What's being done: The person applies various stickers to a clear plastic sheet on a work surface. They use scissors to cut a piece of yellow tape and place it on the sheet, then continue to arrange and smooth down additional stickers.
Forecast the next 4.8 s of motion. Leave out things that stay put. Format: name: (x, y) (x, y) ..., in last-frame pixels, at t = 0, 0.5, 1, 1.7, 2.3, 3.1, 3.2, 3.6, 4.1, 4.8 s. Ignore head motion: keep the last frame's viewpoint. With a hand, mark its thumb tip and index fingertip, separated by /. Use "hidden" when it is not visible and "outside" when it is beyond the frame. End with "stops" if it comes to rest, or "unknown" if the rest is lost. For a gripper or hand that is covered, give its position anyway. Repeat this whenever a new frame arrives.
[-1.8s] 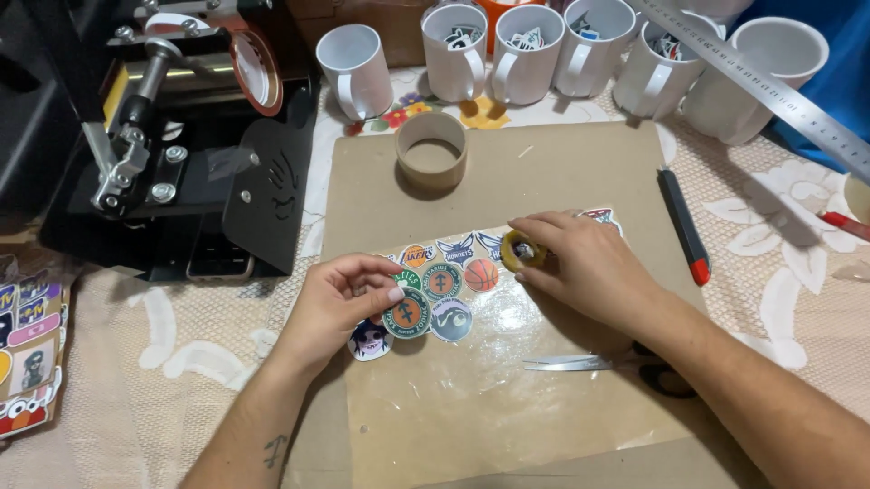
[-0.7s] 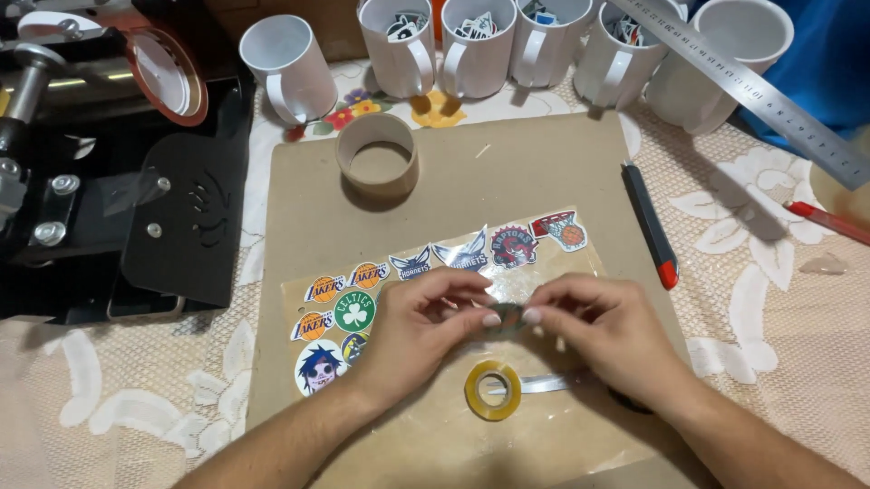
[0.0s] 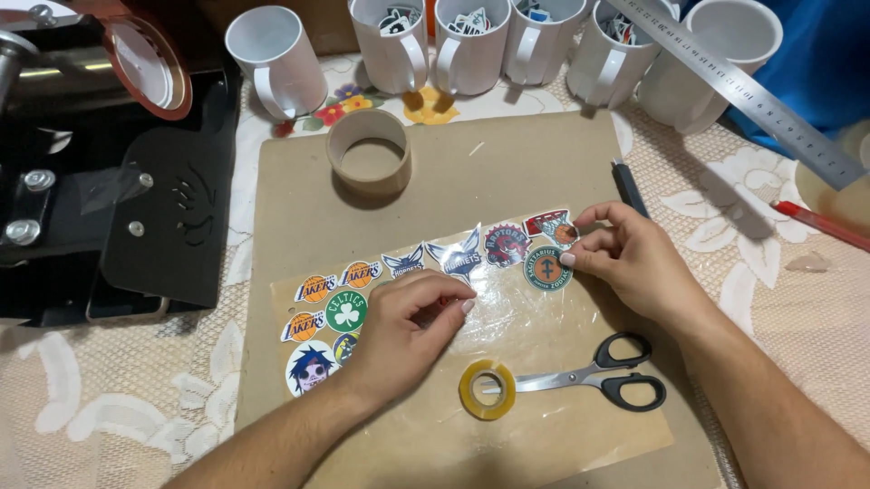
left hand: (466, 304)/(477, 298) (465, 304)/(478, 297) (466, 303)/(477, 297) (467, 300)/(476, 293) (499, 345)/(485, 263) stops
right hand: (563, 265)/(572, 230) (568, 263)/(578, 231) (569, 260)/(579, 234) (570, 284)/(550, 291) (512, 328)/(513, 242) (544, 269)/(535, 234) (545, 268)/(534, 235) (546, 276)/(534, 246) (541, 274)/(536, 246) (532, 288)/(543, 244)

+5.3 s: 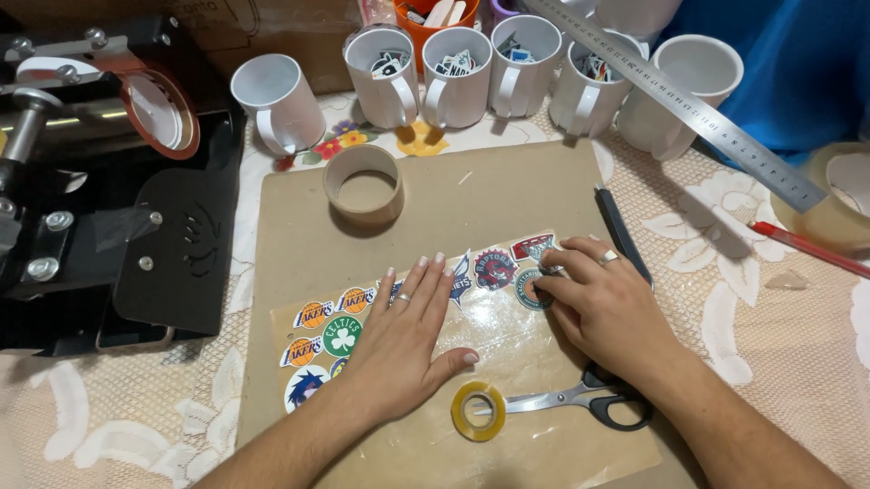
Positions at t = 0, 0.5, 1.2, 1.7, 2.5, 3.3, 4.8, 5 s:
left hand: (480, 351)/(451, 272) (481, 353)/(466, 283) (337, 259)/(332, 228) (463, 334)/(460, 291) (471, 344)/(467, 284) (476, 355)/(469, 283) (290, 312)/(299, 297) (259, 298)/(268, 287)
right hand: (547, 296)/(540, 288) (551, 299)/(538, 288) (554, 298)/(539, 287) (552, 298)/(540, 287) (547, 297)/(536, 282) (552, 295)/(539, 286) (534, 298)/(522, 278) (526, 238)/(512, 229)

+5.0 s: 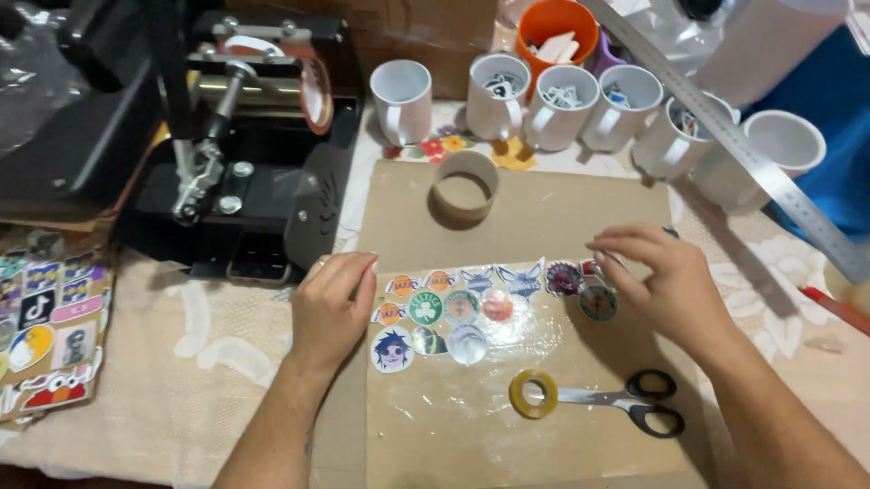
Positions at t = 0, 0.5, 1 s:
left hand: (367, 267)/(375, 259) (397, 295)/(390, 268) (395, 296)/(389, 269)
right hand: (601, 260)/(589, 250) (532, 137)/(528, 123) (514, 108)/(512, 127)

